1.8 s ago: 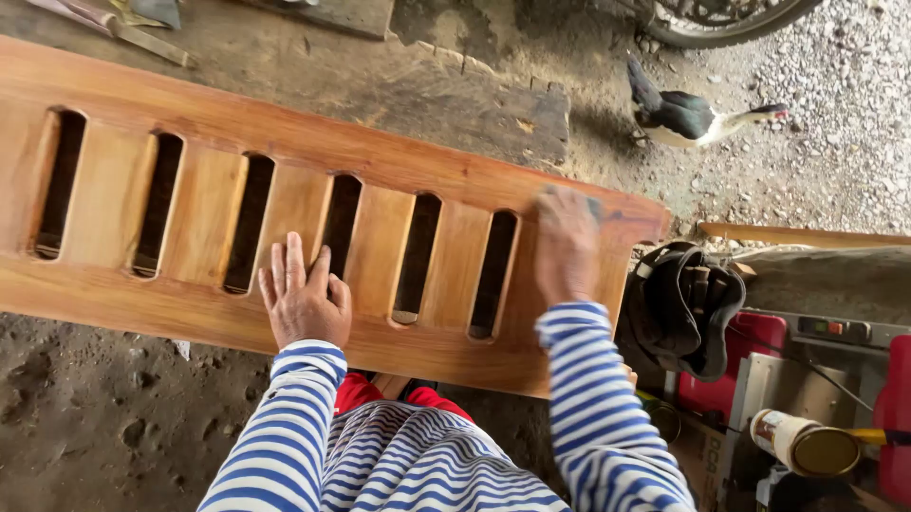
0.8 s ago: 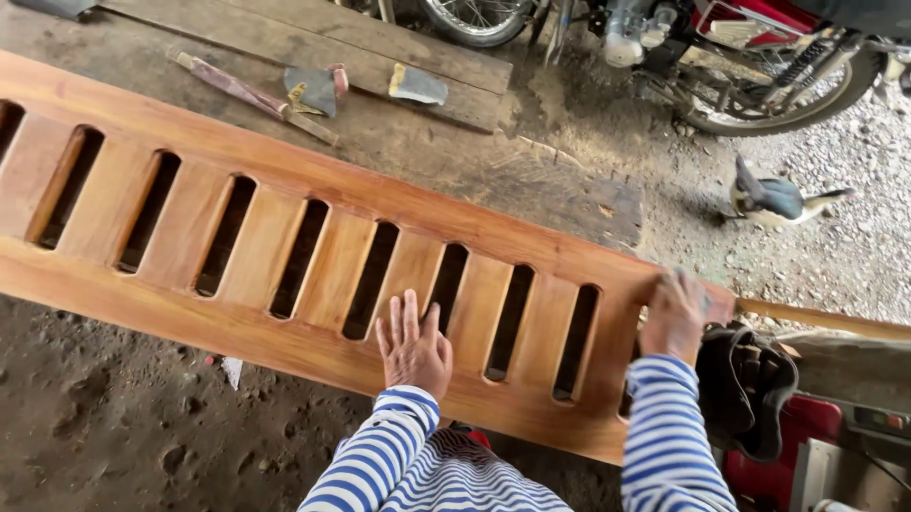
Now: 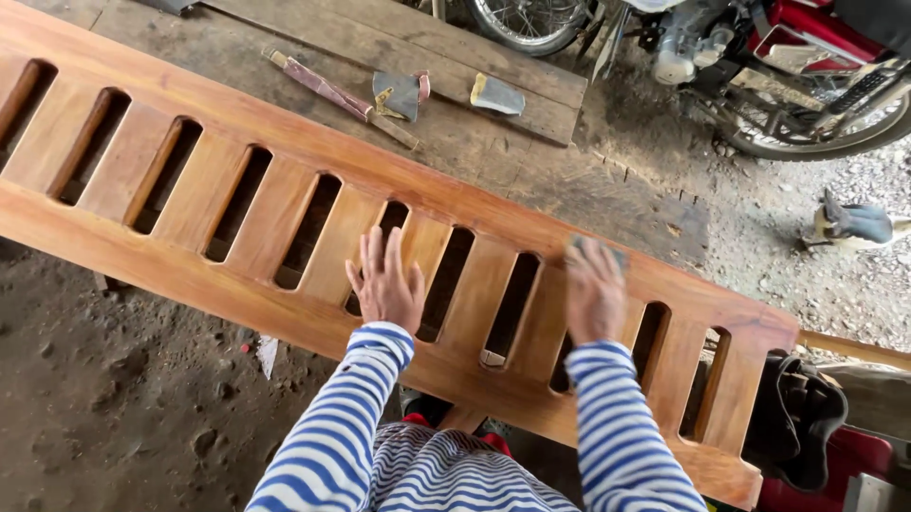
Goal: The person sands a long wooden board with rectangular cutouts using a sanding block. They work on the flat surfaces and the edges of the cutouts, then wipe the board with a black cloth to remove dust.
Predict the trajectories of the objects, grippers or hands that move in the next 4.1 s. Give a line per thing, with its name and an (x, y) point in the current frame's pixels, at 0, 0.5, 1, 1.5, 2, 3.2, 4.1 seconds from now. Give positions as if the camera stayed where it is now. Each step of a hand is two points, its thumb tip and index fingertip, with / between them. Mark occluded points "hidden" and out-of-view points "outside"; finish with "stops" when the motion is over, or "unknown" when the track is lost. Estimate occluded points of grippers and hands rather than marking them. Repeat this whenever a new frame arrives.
gray sandpaper piece: (598, 256) (579, 245) (443, 188) (653, 273) (434, 196) (669, 276) (601, 358)
right hand: (573, 267)/(566, 260) (553, 249)/(568, 238) (432, 208)/(428, 188) (640, 277)/(645, 270) (420, 213)/(416, 192) (664, 287)/(669, 268) (597, 372)/(597, 353)

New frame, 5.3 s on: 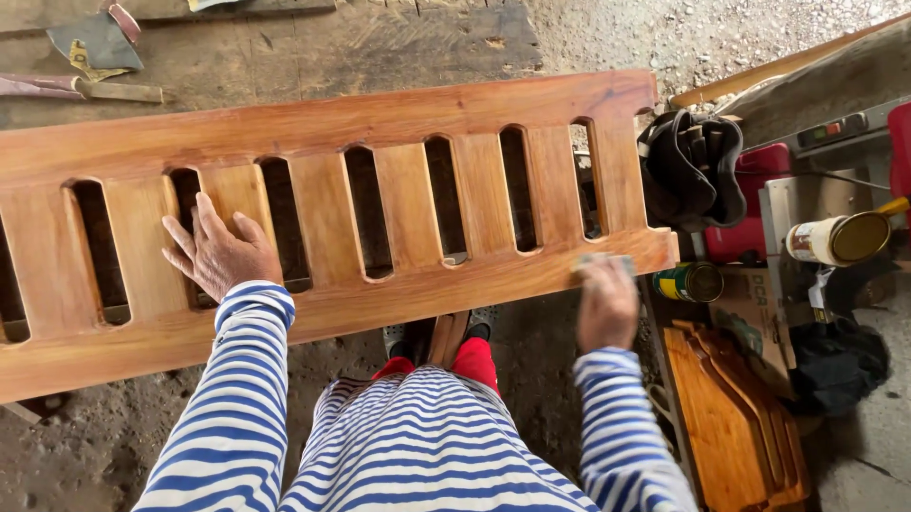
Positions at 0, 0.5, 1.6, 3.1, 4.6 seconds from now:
gray sandpaper piece: (604, 267) (493, 302) (608, 258) (355, 290) (557, 305)
left hand: (237, 221)/(199, 196) (236, 223)/(198, 196) (237, 224)/(198, 201) (242, 221)/(198, 198) (549, 274)/(559, 267)
right hand: (583, 278)/(576, 268) (481, 316)/(474, 297) (586, 267)/(577, 263) (350, 316)/(334, 309) (564, 289)/(552, 275)

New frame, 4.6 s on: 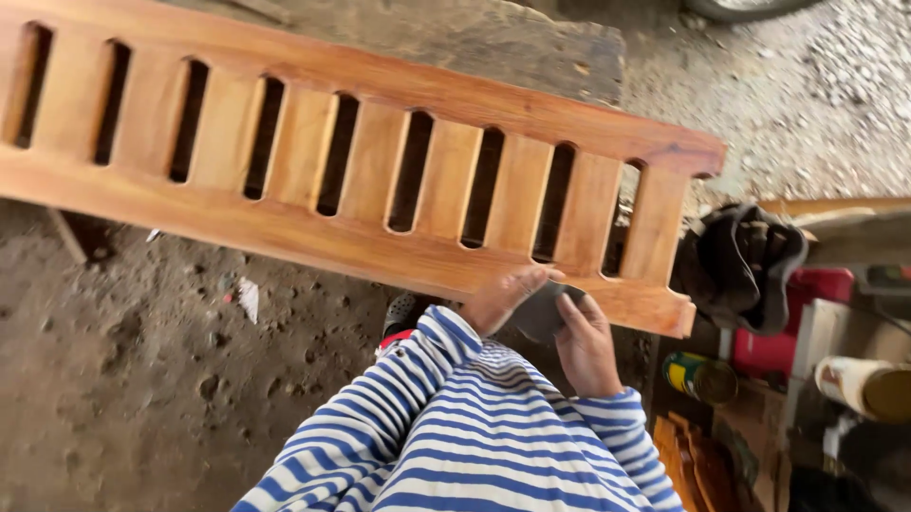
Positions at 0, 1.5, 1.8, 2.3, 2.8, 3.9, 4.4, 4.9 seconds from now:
gray sandpaper piece: (547, 310) (384, 244) (480, 252) (432, 244) (291, 227) (408, 249) (254, 219) (230, 207)
left hand: (548, 272)/(561, 274) (423, 252)/(417, 236) (500, 271)/(503, 249) (450, 259)/(449, 239) (321, 245)/(318, 223) (425, 271)/(430, 245) (280, 232)/(275, 212) (243, 231)/(254, 220)
right hand: (560, 300)/(554, 284) (601, 217)/(620, 191) (602, 217)/(620, 192) (604, 218)/(623, 192) (576, 220)/(595, 188) (454, 187)/(480, 160) stops

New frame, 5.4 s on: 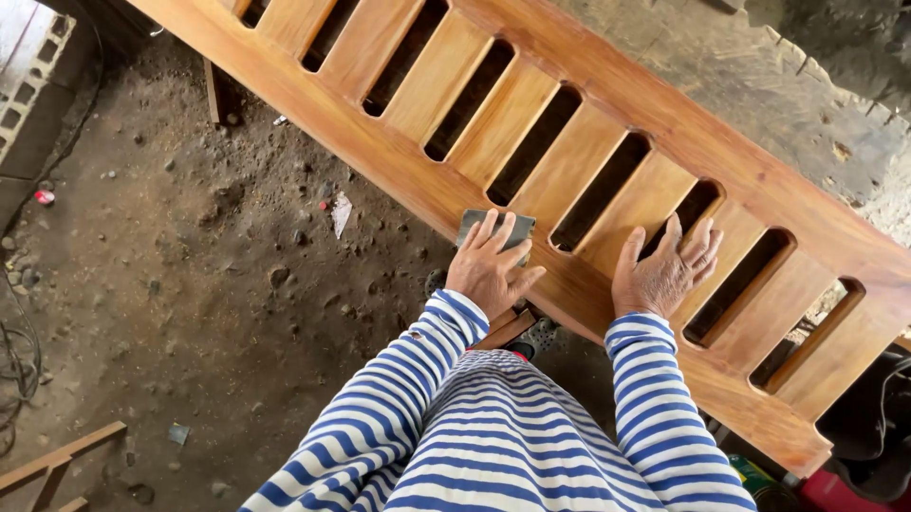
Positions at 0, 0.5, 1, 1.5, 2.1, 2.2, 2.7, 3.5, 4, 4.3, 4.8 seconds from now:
gray sandpaper piece: (497, 233) (497, 224) (497, 230) (503, 234) (510, 225) (510, 229) (510, 242) (531, 294) (522, 290) (532, 281) (516, 253)
left hand: (539, 268)/(527, 239) (514, 229)/(512, 201) (499, 209)/(488, 209) (536, 253)/(528, 256) (523, 241)/(514, 201) (523, 238)/(513, 191) (524, 245)/(508, 220) (543, 273)/(531, 266) (530, 269)/(522, 264) (478, 271)/(474, 261) (376, 333)/(370, 324)
right hand: (636, 233)/(673, 219) (635, 233)/(672, 218) (634, 233)/(670, 219) (635, 232)/(671, 218) (635, 233)/(672, 218) (634, 233)/(671, 219) (633, 232)/(670, 218) (587, 269)/(582, 265) (538, 255)/(531, 263) (532, 248)/(532, 247) (510, 222)/(516, 221)

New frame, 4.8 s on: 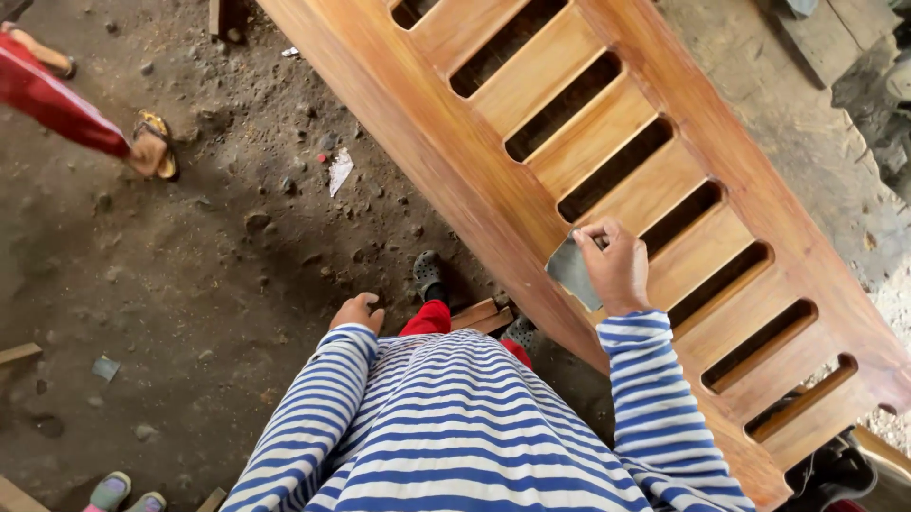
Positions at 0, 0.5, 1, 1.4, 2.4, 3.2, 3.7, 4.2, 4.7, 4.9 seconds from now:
gray sandpaper piece: (575, 270) (599, 287) (614, 298) (582, 253) (594, 282) (597, 276) (595, 310) (591, 301) (556, 260) (600, 306)
left hand: (383, 311)/(376, 300) (412, 370)/(406, 364) (457, 429)/(451, 424) (457, 384)/(451, 379) (426, 343)/(419, 341) (471, 414)/(466, 407) (471, 419)/(466, 414) (470, 412)/(466, 407) stops
right hand: (576, 238)/(582, 238) (587, 252)/(592, 252) (601, 264)/(607, 262) (572, 220)/(579, 218) (577, 246)/(582, 246) (586, 241)/(597, 244) (576, 324)/(580, 297) (595, 312)/(580, 298) (565, 269)/(546, 254) (604, 313)/(583, 294)

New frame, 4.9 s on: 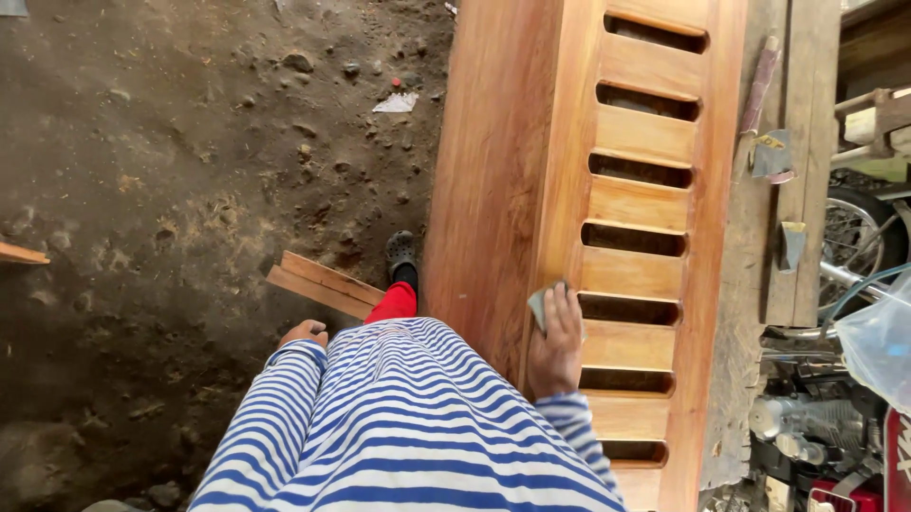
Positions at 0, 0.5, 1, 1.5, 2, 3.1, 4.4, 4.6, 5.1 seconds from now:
gray sandpaper piece: (549, 309) (564, 244) (556, 282) (582, 101) (570, 216) (587, 182) (614, 157) (585, 135) (677, 145)
left hand: (328, 336)/(325, 331) (356, 308)/(353, 304) (344, 290)/(343, 290) (343, 267)/(340, 263) (367, 272)/(364, 269) (313, 314)/(313, 314) (310, 184)/(309, 185) (313, 178)/(309, 180) (322, 174)/(320, 175)
right hand: (544, 319)/(548, 288) (557, 257)/(566, 229) (536, 287)/(548, 260) (560, 108)/(572, 81) (549, 228)/(559, 200) (563, 187)/(581, 162) (603, 156)/(615, 136) (569, 133)/(579, 115) (659, 129)/(675, 118)

